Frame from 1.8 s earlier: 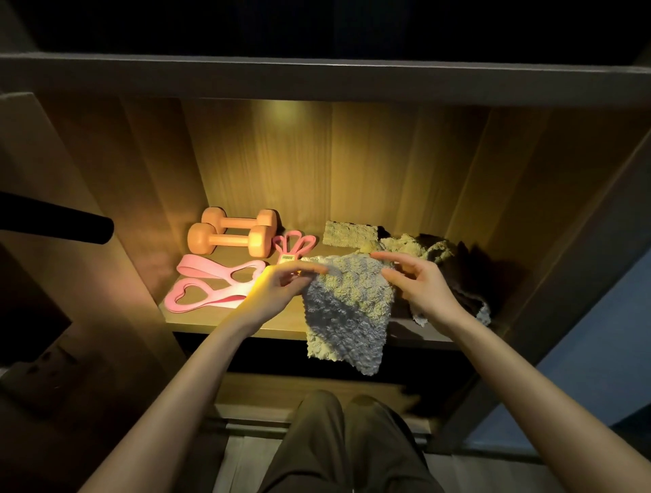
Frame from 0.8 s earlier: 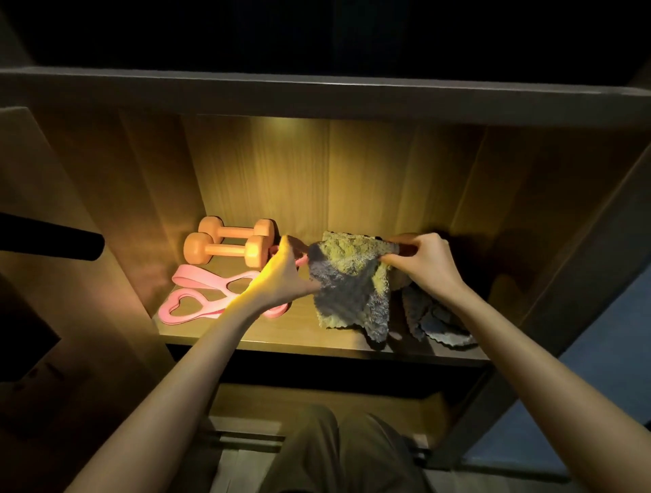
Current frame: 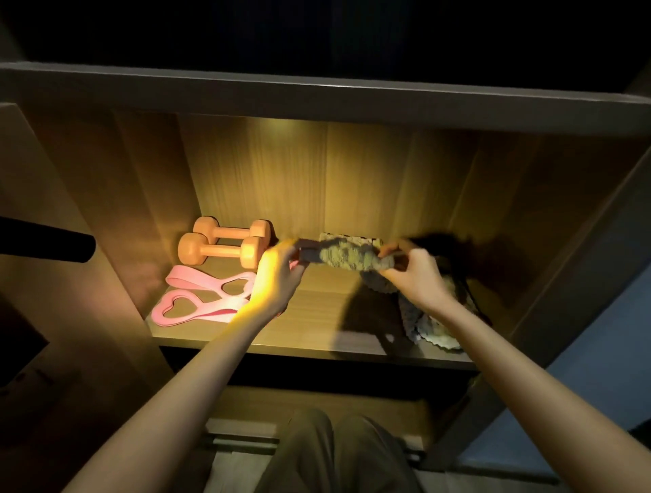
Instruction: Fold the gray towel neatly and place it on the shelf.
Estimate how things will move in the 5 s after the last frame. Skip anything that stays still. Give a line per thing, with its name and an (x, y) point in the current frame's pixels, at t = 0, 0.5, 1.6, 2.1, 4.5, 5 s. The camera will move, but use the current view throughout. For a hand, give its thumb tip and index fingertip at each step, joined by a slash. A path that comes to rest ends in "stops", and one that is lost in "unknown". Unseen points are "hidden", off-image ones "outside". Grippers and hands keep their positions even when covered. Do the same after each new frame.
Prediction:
gray textured towel: (348, 256) (353, 324) (359, 324) (360, 322) (341, 262) (353, 258)
left hand: (306, 259)/(316, 246) (314, 348)/(320, 344) (329, 347)/(333, 337) (332, 321)/(313, 335) (321, 269)/(325, 254) (329, 272)/(336, 244)
right hand: (379, 269)/(379, 258) (384, 363)/(371, 341) (386, 367)/(376, 341) (388, 335)/(396, 301) (368, 276)/(355, 255) (381, 273)/(366, 248)

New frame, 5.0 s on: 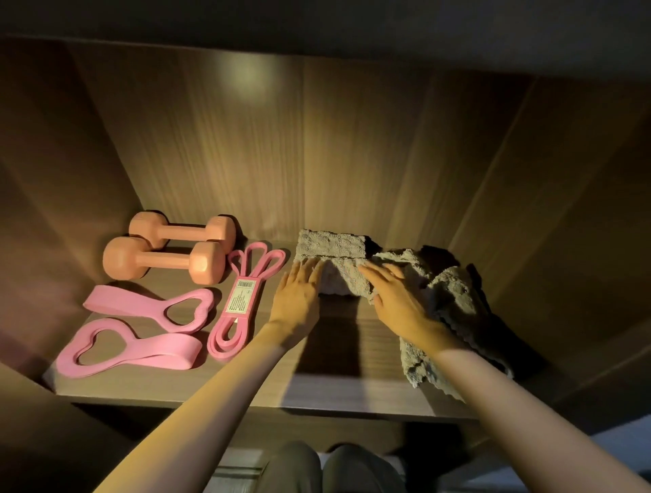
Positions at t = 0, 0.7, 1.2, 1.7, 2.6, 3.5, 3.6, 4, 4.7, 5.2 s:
gray textured towel: (341, 276) (331, 278) (329, 342) stops
gray textured towel: (409, 270) (422, 300) (415, 341) (353, 459) (332, 418) outside outside outside (402, 457) (352, 442)
left hand: (310, 290)/(319, 253) (375, 299)/(372, 258) (378, 283)/(382, 278) (298, 349)/(308, 342) (221, 336)/(212, 329) (325, 389)/(315, 391) (334, 389)/(328, 394) (343, 368)/(375, 400) (339, 396)/(333, 394) (309, 347)/(311, 343)
right hand: (378, 291)/(359, 258) (459, 271)/(446, 259) (431, 286)/(423, 267) (389, 393)/(388, 374) (449, 319)/(448, 340) (334, 387)/(339, 373) (339, 395)/(343, 374) (361, 425)/(368, 377) (470, 349)/(450, 332) (447, 361)/(430, 349)

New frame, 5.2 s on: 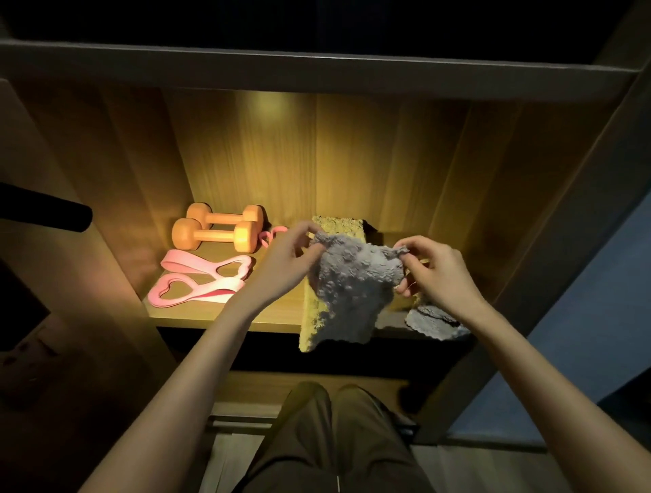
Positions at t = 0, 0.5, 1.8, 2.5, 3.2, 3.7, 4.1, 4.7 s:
gray textured towel: (350, 288) (352, 285) (336, 295) (339, 296) (337, 294) (338, 294) (337, 292) (338, 306)
left hand: (326, 241)/(327, 239) (312, 231)/(310, 225) (306, 313)/(299, 313) (307, 305)/(302, 302) (308, 338)/(317, 313) (315, 298)/(301, 304) (317, 315)/(328, 294) (312, 324)/(316, 310)
right hand: (402, 250)/(393, 245) (400, 227)/(391, 224) (373, 308)/(374, 305) (370, 311)/(366, 308) (368, 331)/(353, 307) (366, 298)/(374, 293) (374, 314)/(340, 295) (364, 324)/(349, 307)

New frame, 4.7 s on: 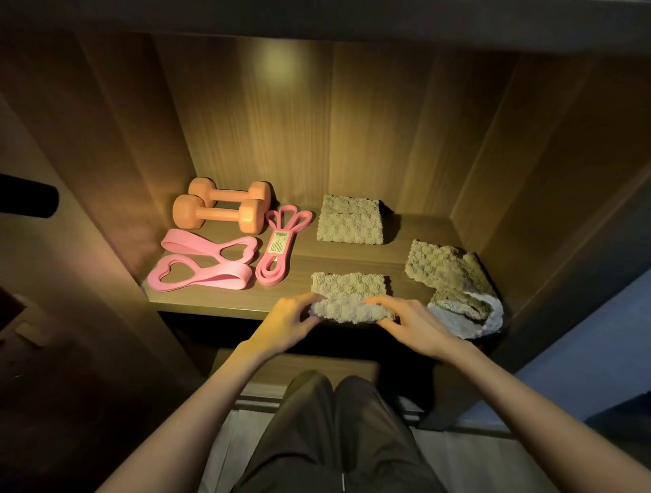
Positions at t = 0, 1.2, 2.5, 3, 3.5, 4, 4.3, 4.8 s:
gray textured towel: (350, 297) (353, 280) (348, 231) (350, 234) (353, 229) (355, 248) stops
gray textured towel: (457, 286) (457, 286) (457, 286) (457, 286) (457, 286) (441, 287) (445, 261) (448, 229)
left hand: (321, 316)/(326, 300) (332, 291)/(339, 269) (338, 227)/(332, 207) (336, 234)/(332, 220) (377, 237)/(376, 214) (407, 291)/(402, 276) (424, 269)/(411, 234) (386, 240)/(393, 244)
right hand: (377, 317)/(361, 299) (393, 303)/(354, 276) (359, 228)/(363, 208) (356, 233)/(358, 218) (423, 244)/(420, 226) (470, 285)/(473, 296) (505, 224)/(501, 233) (514, 186)/(508, 183)

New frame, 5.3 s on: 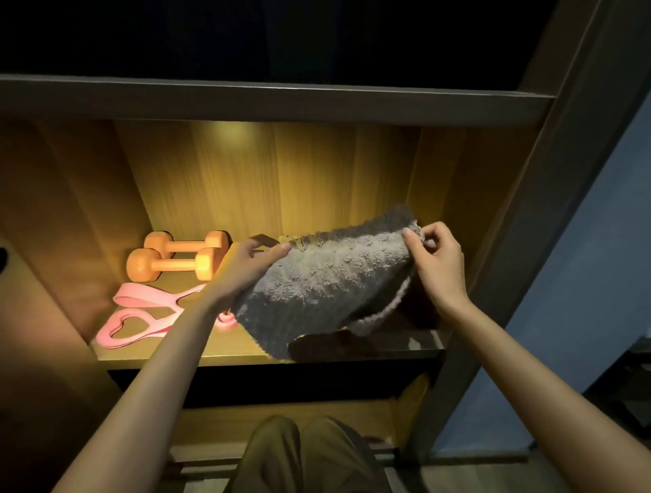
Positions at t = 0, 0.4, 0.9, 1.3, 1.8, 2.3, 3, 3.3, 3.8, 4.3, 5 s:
gray textured towel: (325, 283) (330, 323) (319, 345) (315, 364) (310, 364) (347, 331) (326, 323) (332, 345) (339, 332) (338, 347) (336, 351)
left hand: (293, 246)/(289, 254) (269, 299)/(252, 314) (312, 295)/(313, 307) (317, 298)/(319, 309) (319, 299)/(321, 310) (315, 307)/(306, 294) (298, 286)/(286, 310) (294, 280)/(291, 296) (309, 283)/(304, 284) (297, 297)/(312, 305) (303, 334)/(313, 316)
right hand: (404, 230)/(414, 245) (392, 263)/(395, 269) (334, 297)/(325, 278) (342, 327)/(314, 298) (326, 329)/(324, 301) (363, 281)/(355, 267) (373, 276)/(361, 273) (373, 280)/(372, 277) (374, 280)/(371, 276) (372, 312)/(365, 308) (353, 320)/(352, 309)

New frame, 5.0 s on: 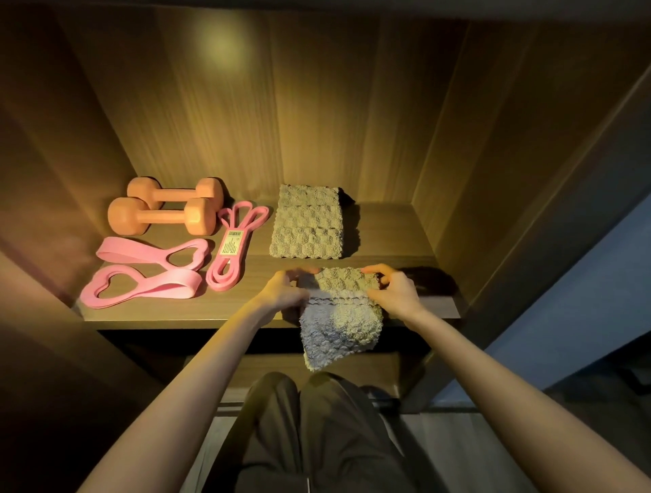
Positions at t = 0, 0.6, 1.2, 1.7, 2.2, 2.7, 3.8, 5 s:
gray textured towel: (341, 314) (341, 315) (341, 306) (344, 297) (341, 305) (342, 304) (326, 294) (305, 282)
left hand: (306, 298)/(317, 279) (319, 275)/(314, 282) (313, 284)/(304, 263) (302, 276)/(301, 268) (315, 286)/(310, 277) (320, 292)/(307, 273) (302, 300)/(298, 290) (284, 279)/(271, 285)
right hand: (361, 284)/(361, 272) (366, 279)/(352, 271) (365, 281)/(366, 266) (372, 277)/(370, 260) (367, 290)/(364, 280) (368, 294)/(370, 267) (352, 288)/(356, 273) (321, 276)/(342, 271)

